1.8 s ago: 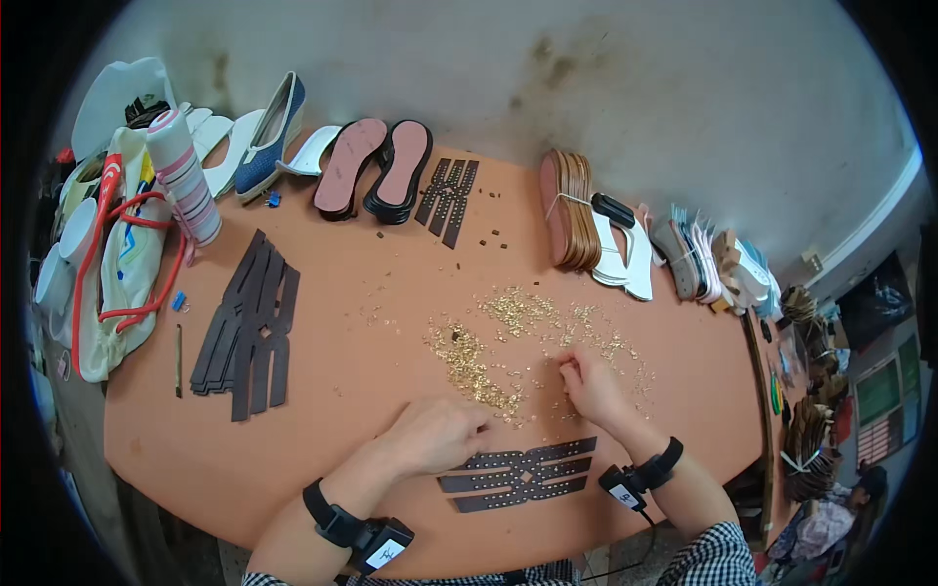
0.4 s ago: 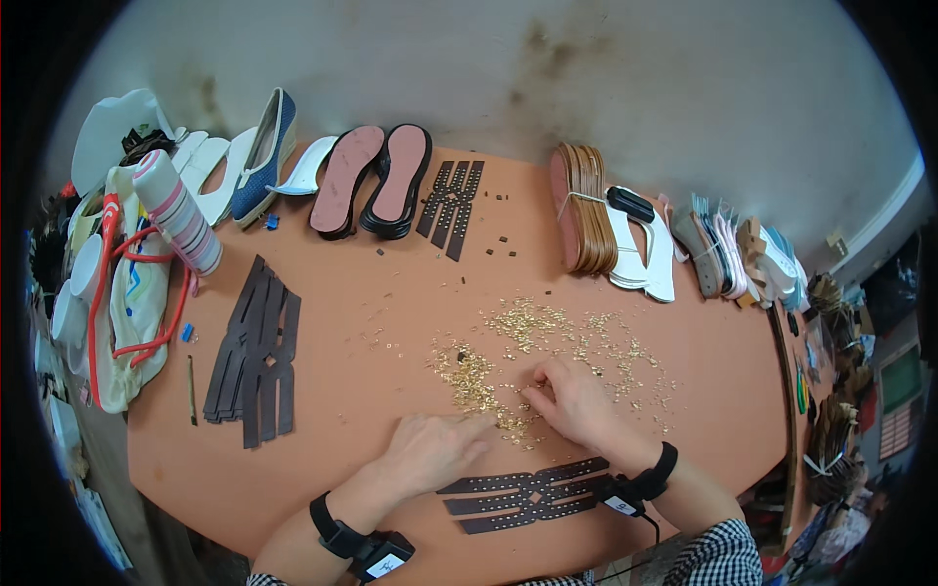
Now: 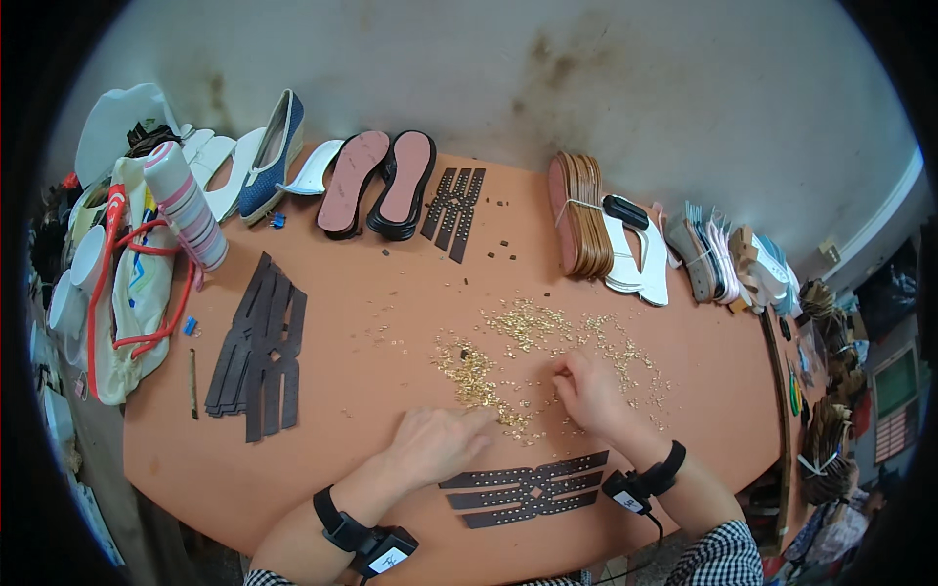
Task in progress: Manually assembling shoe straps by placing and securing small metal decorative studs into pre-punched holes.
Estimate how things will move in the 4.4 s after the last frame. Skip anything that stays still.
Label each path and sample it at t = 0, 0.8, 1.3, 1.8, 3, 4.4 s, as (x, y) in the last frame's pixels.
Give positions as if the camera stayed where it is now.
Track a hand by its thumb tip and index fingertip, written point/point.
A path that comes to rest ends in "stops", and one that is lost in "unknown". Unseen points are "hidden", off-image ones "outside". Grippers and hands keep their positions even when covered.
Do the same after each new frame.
right hand: (562, 376)/(565, 367) (538, 379)/(539, 375) (537, 381)/(545, 372) (592, 456)/(596, 453) (581, 461)/(582, 453) (524, 403)/(528, 391)

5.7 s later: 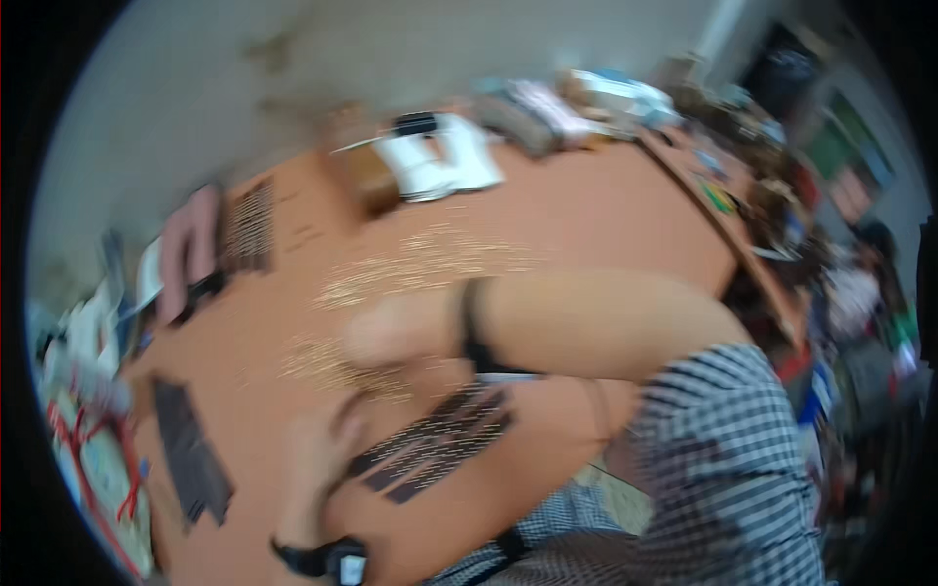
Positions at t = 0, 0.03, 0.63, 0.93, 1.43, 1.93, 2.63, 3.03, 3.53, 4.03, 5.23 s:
dark studded shoe strap: (437, 442) (437, 442) (437, 442) (447, 439) (448, 438) (449, 441) (452, 437) stops
right hand: (395, 357)/(383, 351) (387, 360)/(371, 355) (436, 346)/(439, 340) (499, 390)/(503, 384) (489, 391)/(488, 382) (491, 392)/(490, 384) (488, 390)/(487, 383) (484, 389)/(482, 382) (484, 388)/(483, 380) (458, 339)/(456, 330) (459, 346)/(465, 338)

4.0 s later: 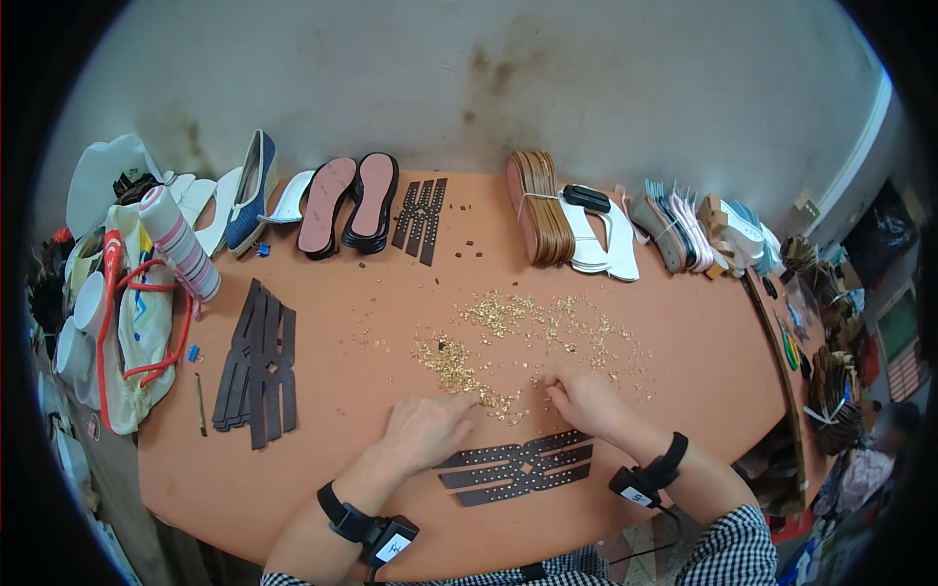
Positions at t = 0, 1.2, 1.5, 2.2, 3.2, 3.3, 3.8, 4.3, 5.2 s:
right hand: (553, 389)/(554, 381) (555, 395)/(561, 390) (570, 447)/(573, 440) (572, 447)/(575, 440) (570, 446)/(572, 435) (570, 446)/(572, 436) (565, 445)/(570, 439) (564, 392)/(566, 385) (578, 414)/(582, 408)

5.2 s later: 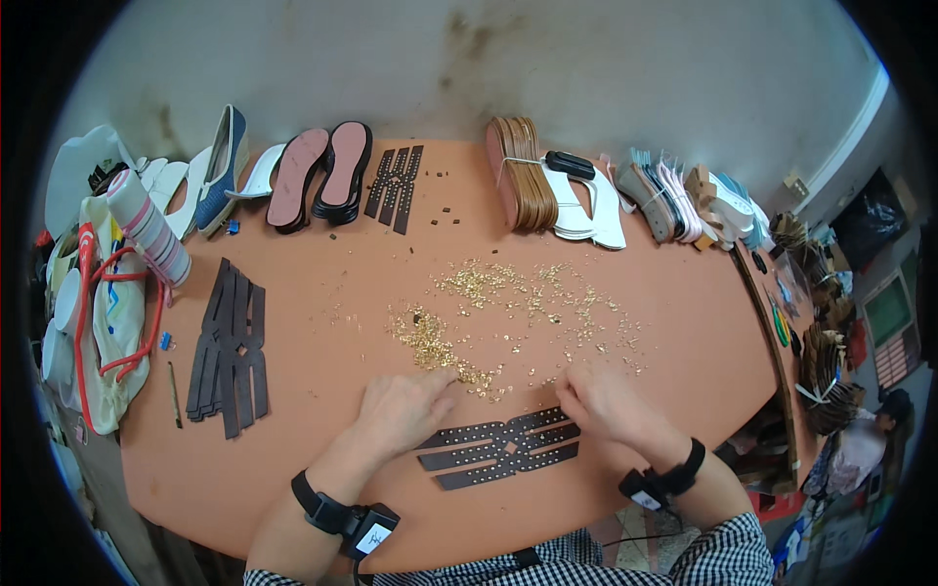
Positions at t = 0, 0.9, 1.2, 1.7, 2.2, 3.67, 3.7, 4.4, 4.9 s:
right hand: (564, 389)/(567, 383) (543, 420)/(547, 409) (541, 417)/(542, 407) (537, 421)/(541, 413) (568, 369)/(572, 365) (552, 429)/(555, 421) (552, 429)/(555, 421) (548, 427)/(552, 416) (549, 413)/(551, 406)

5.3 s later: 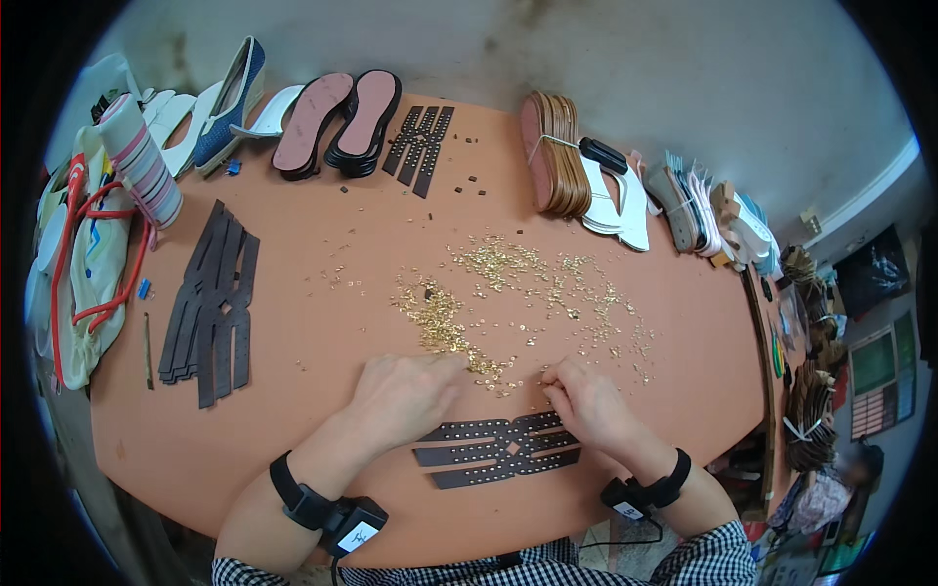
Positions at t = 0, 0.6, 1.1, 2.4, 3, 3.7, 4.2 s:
right hand: (550, 389)/(551, 381) (551, 389)/(552, 382) (550, 398)/(549, 387) (489, 340)/(494, 331) (548, 421)/(552, 412) (539, 422)/(545, 412) (537, 416)/(544, 407)

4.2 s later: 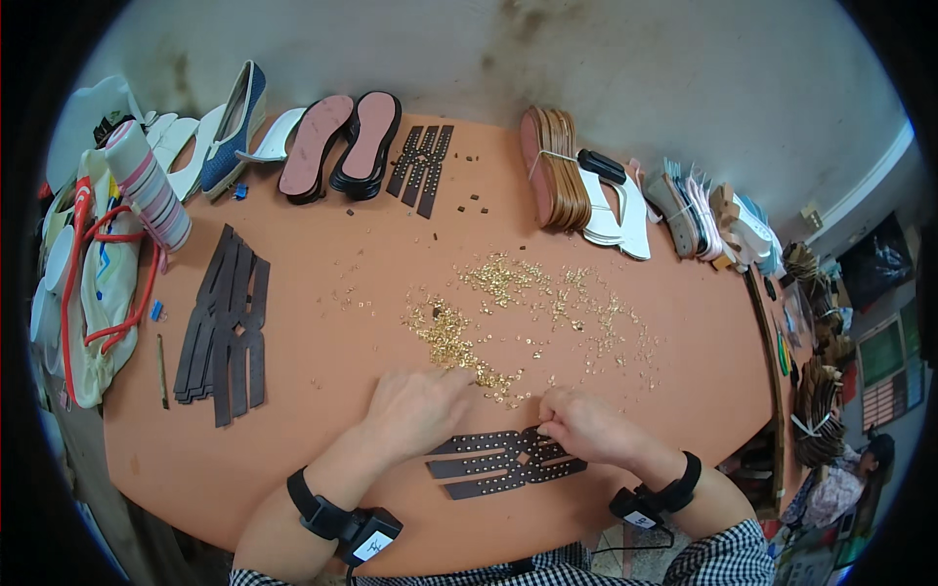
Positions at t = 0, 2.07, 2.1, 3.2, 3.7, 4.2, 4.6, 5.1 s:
left hand: (463, 401)/(464, 380) (462, 401)/(465, 378) (462, 401)/(465, 377) (462, 403)/(463, 375) (463, 398)/(464, 374) (463, 401)/(464, 378) (469, 400)/(469, 375) (469, 383)/(467, 355)
right hand: (545, 425)/(551, 417) (541, 353)/(540, 347) (540, 353)/(540, 347) (542, 433)/(546, 423) (541, 430)/(544, 421) (532, 431)/(539, 421) (539, 432)/(546, 428) (535, 419)/(539, 416)

